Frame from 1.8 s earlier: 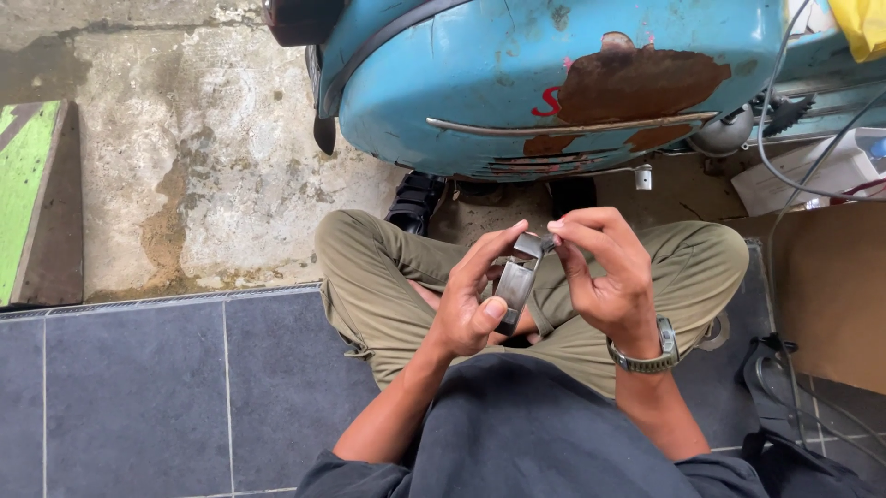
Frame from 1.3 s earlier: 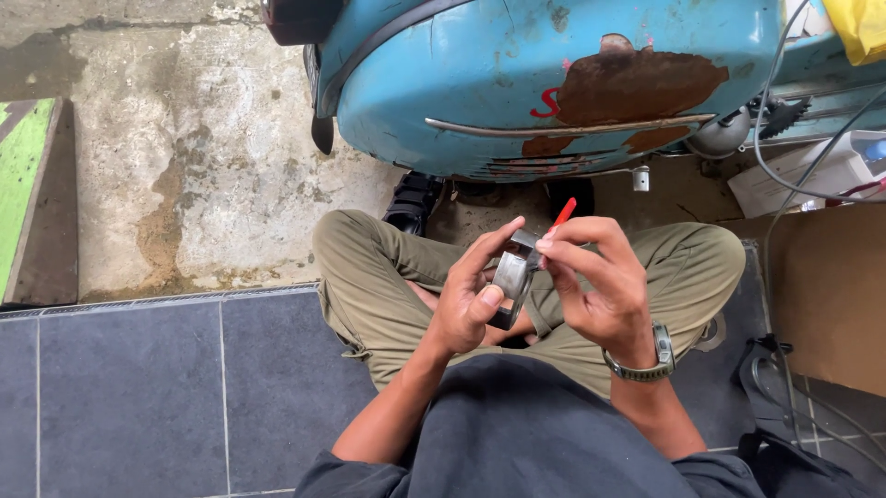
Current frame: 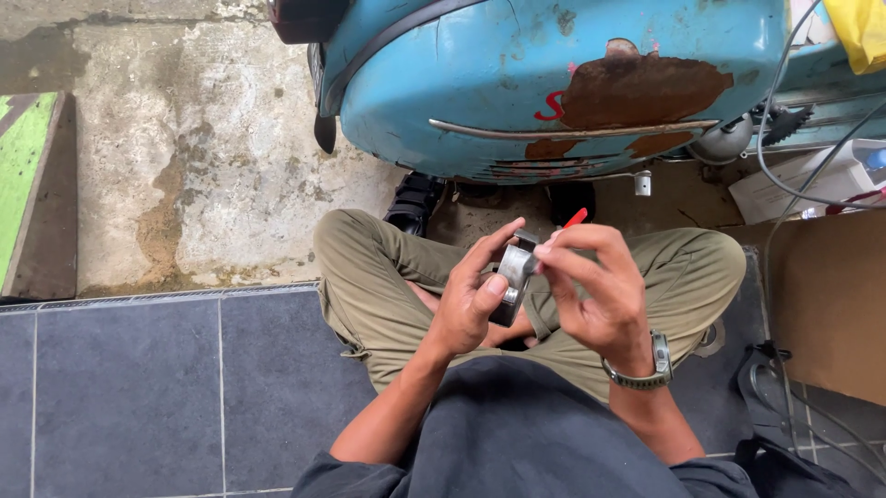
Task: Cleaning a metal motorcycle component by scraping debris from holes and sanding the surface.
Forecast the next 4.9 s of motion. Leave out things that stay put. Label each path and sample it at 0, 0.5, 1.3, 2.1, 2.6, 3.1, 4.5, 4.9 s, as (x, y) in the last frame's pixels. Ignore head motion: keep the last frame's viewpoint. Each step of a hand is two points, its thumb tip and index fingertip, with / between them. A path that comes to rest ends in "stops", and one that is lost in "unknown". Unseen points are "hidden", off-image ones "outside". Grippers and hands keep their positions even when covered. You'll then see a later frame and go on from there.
red-handled scraping tool: (565, 230) hidden hidden (572, 229) (579, 223) (572, 227) (580, 218) (583, 214)
right hand: (541, 260)/(534, 253) (540, 261)/(535, 253) (553, 247)/(545, 239) (541, 265)/(533, 256) (557, 248)/(548, 242) (543, 258)/(533, 253) (549, 249)/(540, 241) (553, 243)/(545, 231)

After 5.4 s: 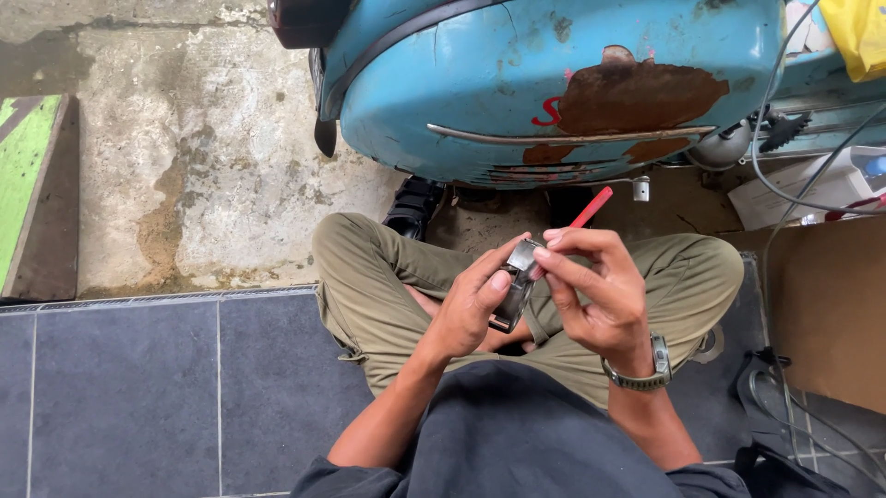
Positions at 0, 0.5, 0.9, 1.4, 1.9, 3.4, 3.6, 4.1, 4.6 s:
right hand: (543, 268)/(534, 252) (553, 256)/(542, 241) (542, 268)/(534, 254) (554, 252)/(544, 236) (537, 267)/(528, 253) (543, 256)/(532, 242) (534, 269)/(523, 256) (546, 252)/(535, 239) (531, 273)/(522, 259)

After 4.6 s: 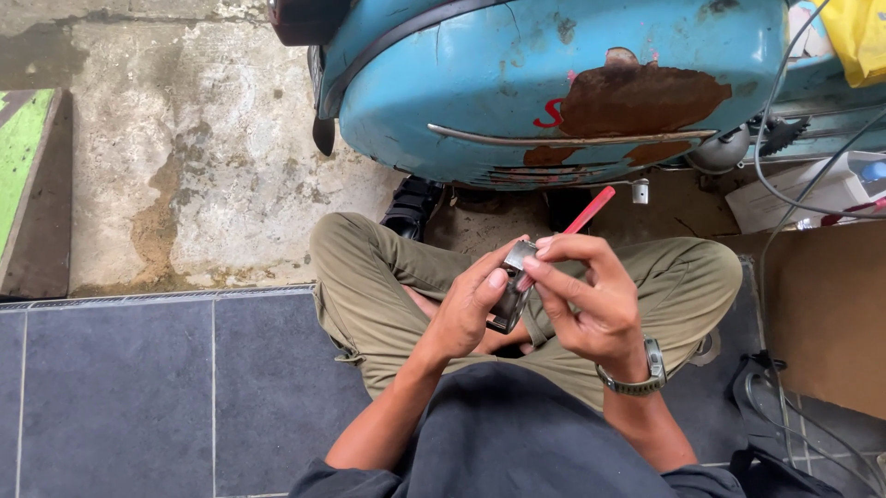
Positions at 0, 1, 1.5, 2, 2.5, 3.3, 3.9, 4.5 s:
right hand: (533, 276)/(524, 262) (535, 270)/(527, 256) (548, 262)/(537, 243) (542, 270)/(532, 254) (545, 265)/(534, 250) (539, 273)/(530, 258) (536, 275)/(525, 260) (544, 267)/(536, 251)

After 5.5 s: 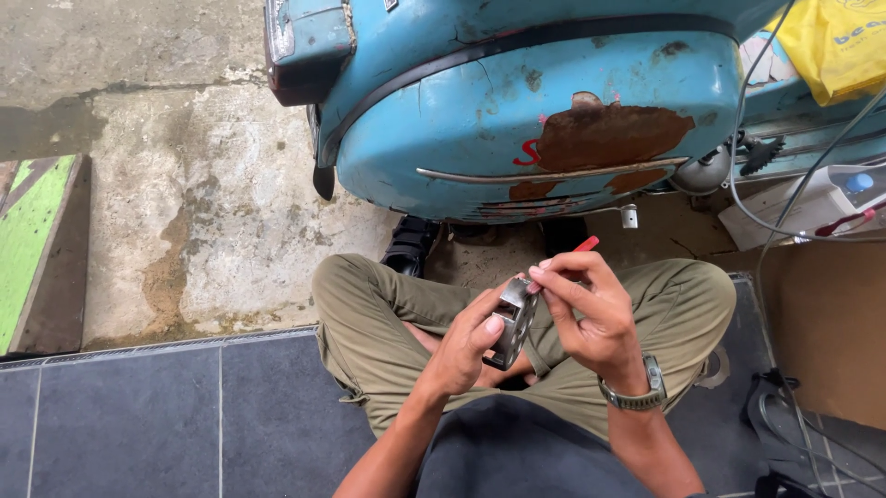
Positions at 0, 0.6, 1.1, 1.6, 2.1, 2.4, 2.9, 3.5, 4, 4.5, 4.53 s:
right hand: (542, 284)/(531, 273) (544, 284)/(533, 272) (535, 294)/(525, 284) (540, 293)/(529, 281) (538, 290)/(529, 277) (540, 289)/(529, 277) (533, 300)/(523, 290) (531, 301)/(521, 291) (540, 283)/(529, 272) (532, 298)/(522, 288) (532, 296)/(522, 286)

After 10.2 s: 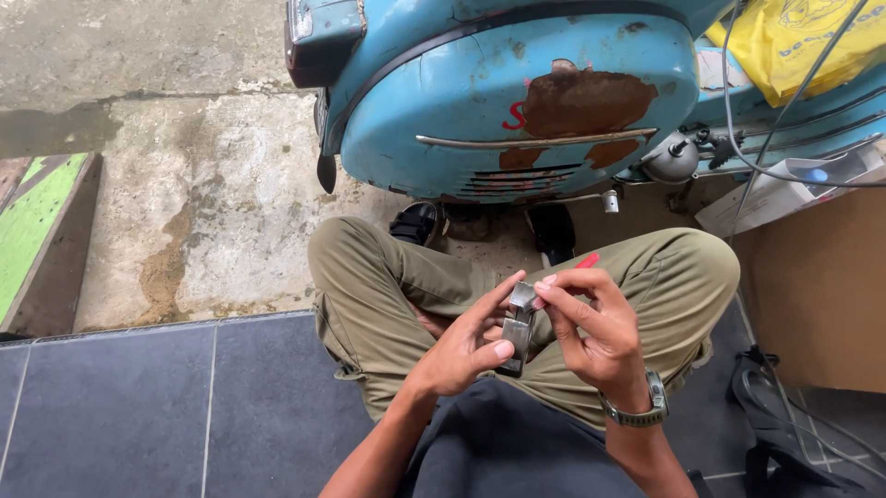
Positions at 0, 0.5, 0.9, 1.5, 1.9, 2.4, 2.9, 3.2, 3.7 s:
curved metal motorcycle component: (516, 328) (515, 335) (515, 324) (563, 184) (557, 137) (522, 153) (504, 155) (500, 157) (498, 159)
red-handled scraping tool: (574, 270) (573, 275) (577, 263) (668, 91) (664, 47) (636, 44) hidden hidden hidden
left hand: (513, 354)/(522, 277) (511, 354)/(523, 285) (509, 345)/(519, 268) (549, 226)/(567, 113) (541, 167)/(567, 67) (512, 174)/(535, 99) (493, 172)/(515, 106) (489, 173)/(511, 109) (486, 176)/(509, 111)
right hand: (540, 301)/(533, 288) (541, 309)/(532, 298) (542, 298)/(531, 291) (613, 146)/(600, 141) (609, 116)/(607, 101) (606, 30)/(610, 4) outside outside outside

